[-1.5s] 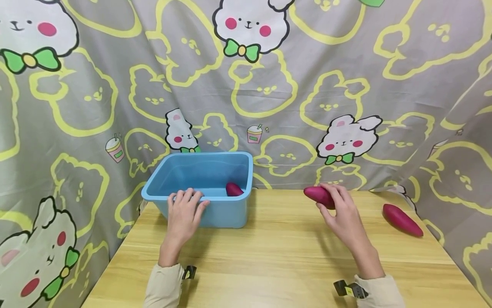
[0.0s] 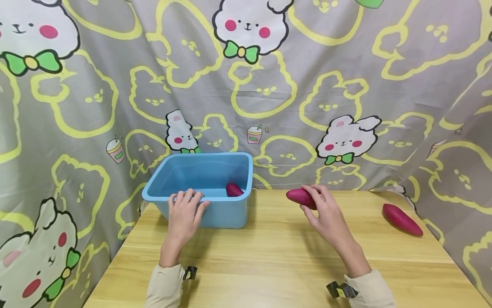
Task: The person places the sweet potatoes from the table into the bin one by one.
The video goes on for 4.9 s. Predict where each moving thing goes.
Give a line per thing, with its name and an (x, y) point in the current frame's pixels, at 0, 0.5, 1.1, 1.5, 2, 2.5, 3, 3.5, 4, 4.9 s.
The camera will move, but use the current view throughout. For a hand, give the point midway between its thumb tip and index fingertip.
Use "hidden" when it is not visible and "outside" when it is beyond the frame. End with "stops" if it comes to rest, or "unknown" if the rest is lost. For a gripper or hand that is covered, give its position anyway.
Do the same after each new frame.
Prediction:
purple sweet potato: (304, 198) (296, 197) (282, 192) (276, 187) (266, 182) (256, 177) (245, 175) (237, 175) (229, 177) hidden
right hand: (303, 199) (296, 197) (283, 193) (276, 188) (267, 183) (256, 177) (246, 174) (238, 173) (229, 174) (230, 181)

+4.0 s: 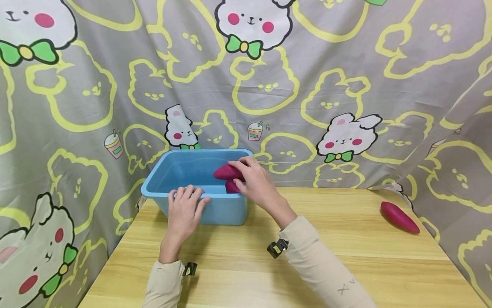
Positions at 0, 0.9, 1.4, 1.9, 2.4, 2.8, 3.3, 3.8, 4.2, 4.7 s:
right hand: (230, 171) (231, 178) (244, 183) (264, 189) (284, 193) (300, 194) (317, 191) (338, 189) (352, 187) (369, 188)

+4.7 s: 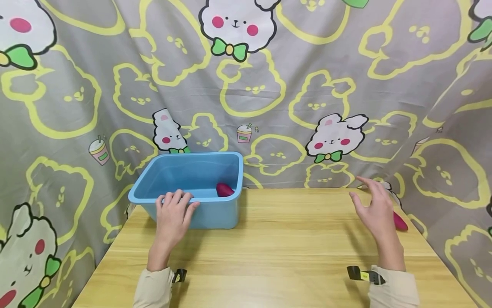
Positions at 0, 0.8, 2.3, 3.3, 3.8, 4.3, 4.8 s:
purple sweet potato: (393, 218) (393, 218) (388, 215) (388, 215) (388, 215) (388, 211) (390, 207)
right hand: (357, 187) (379, 194) (388, 210) (390, 212) (392, 211) (394, 209) (395, 206)

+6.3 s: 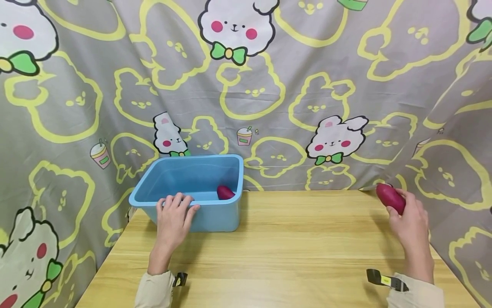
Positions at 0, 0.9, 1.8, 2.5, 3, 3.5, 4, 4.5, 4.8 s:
purple sweet potato: (393, 200) (387, 195) (380, 191) (378, 190) (373, 188) (367, 187) (361, 187) (354, 187) (348, 187)
right hand: (399, 200) (392, 194) (385, 191) (383, 189) (377, 188) (371, 188) (365, 187) (357, 188) (351, 188)

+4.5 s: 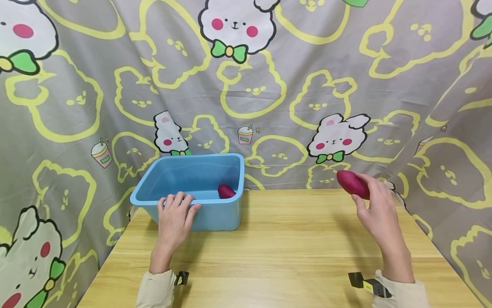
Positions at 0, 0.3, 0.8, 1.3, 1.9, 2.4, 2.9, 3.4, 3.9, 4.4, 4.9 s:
purple sweet potato: (355, 186) (349, 186) (339, 186) (330, 188) (320, 190) (312, 192) (302, 195) (297, 197) (290, 198) (284, 197) (279, 194)
right hand: (359, 186) (353, 187) (343, 188) (333, 190) (323, 193) (315, 195) (306, 198) (300, 199) (293, 201) (287, 200) (281, 197)

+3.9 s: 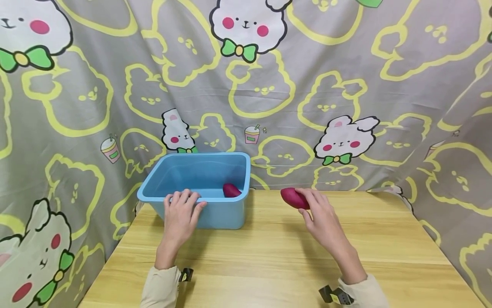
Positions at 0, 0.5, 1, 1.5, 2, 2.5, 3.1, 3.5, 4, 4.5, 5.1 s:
purple sweet potato: (297, 199) (291, 198) (286, 194) (277, 190) (269, 184) (257, 181) (244, 179) (236, 178) (229, 179) (225, 182) (222, 183)
right hand: (300, 202) (293, 201) (288, 198) (279, 192) (270, 186) (259, 182) (245, 180) (238, 180) (230, 181) (225, 183) (221, 184)

